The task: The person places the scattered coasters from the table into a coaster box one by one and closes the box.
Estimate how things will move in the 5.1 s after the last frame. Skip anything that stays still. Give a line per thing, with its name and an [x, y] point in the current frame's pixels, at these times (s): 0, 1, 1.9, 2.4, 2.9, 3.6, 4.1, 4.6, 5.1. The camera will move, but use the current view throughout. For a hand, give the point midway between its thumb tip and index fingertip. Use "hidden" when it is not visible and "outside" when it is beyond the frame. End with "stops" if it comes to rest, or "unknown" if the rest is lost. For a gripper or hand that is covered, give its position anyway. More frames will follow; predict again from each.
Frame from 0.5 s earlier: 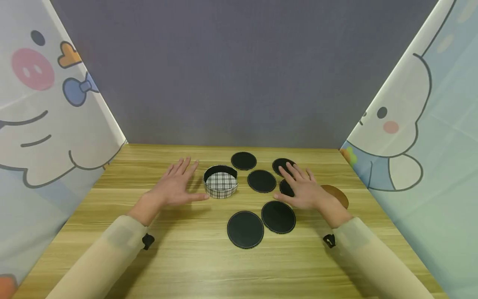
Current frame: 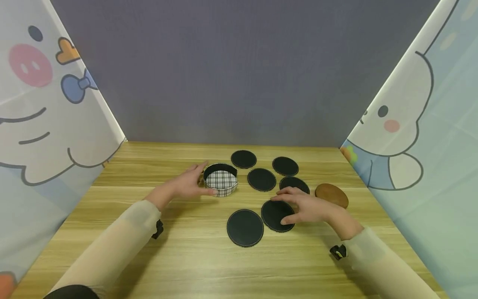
round black coaster: [278, 215] [279, 218] [282, 219] [280, 206] [263, 184] [238, 174] [223, 175] [220, 176] [219, 177]
right hand: [277, 215] [277, 225] [280, 225] [279, 211] [261, 190] [234, 178] [220, 177] [216, 179] [217, 180]

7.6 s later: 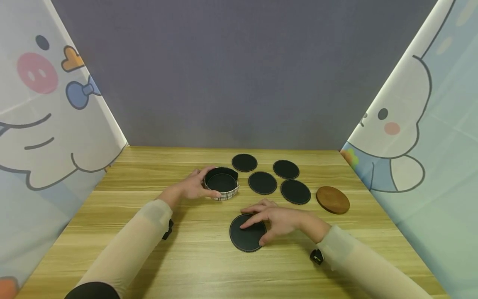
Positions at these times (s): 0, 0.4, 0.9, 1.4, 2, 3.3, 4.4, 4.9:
round black coaster: [248, 233] [250, 231] [252, 231] [253, 230] [255, 225] [248, 183] [225, 179] [221, 180]
right hand: [250, 241] [252, 241] [253, 242] [252, 240] [254, 232] [245, 186] [222, 180] [218, 181]

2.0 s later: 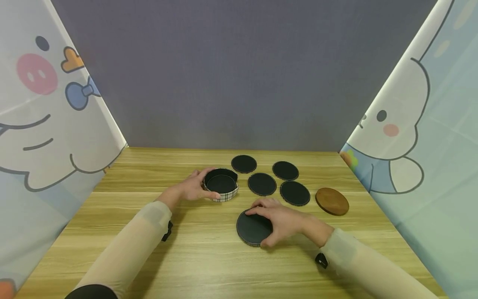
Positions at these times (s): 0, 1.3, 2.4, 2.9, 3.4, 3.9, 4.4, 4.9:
round black coaster: [255, 227] [247, 184] [224, 180] [220, 181] stops
right hand: [254, 233] [244, 187] [221, 181] [218, 182] [218, 183] [222, 182] [253, 183] [268, 185]

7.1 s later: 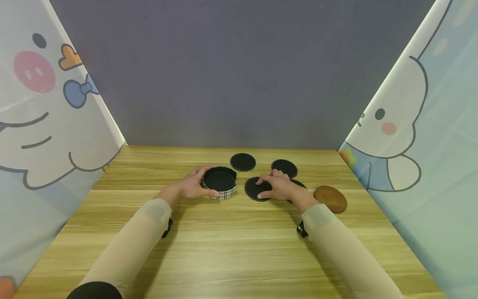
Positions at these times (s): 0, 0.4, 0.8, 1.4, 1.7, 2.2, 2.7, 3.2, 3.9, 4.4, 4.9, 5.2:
round black coaster: [259, 189] [260, 188] [259, 189] [257, 183] [252, 178] [238, 176] [226, 177] [221, 178] stops
right hand: [257, 193] [255, 192] [256, 194] [254, 187] [249, 180] [235, 180] [222, 180] [217, 181] [217, 183] [218, 183] [219, 182] [225, 177]

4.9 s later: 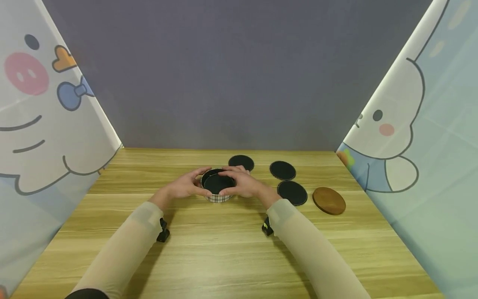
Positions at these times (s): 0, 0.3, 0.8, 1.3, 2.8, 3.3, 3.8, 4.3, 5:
round black coaster: [292, 194] [292, 194] [292, 194] [293, 192] [274, 197] [273, 197] [273, 198] [272, 197] [260, 183]
right hand: [217, 185] [223, 179] [273, 175] [292, 193] [277, 199] [271, 200] [272, 205] [270, 203] [259, 186]

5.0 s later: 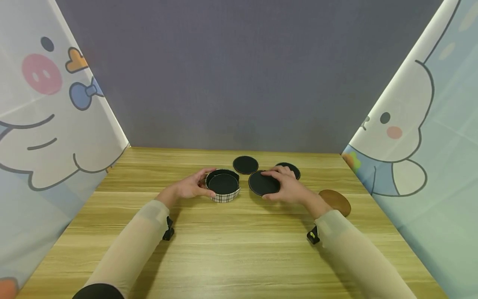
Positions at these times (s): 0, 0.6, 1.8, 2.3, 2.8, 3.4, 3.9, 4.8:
round black coaster: [264, 184] [244, 180] [224, 182] stops
right hand: [262, 187] [241, 184] [220, 184] [220, 185] [220, 185] [235, 180] [272, 173] [283, 173]

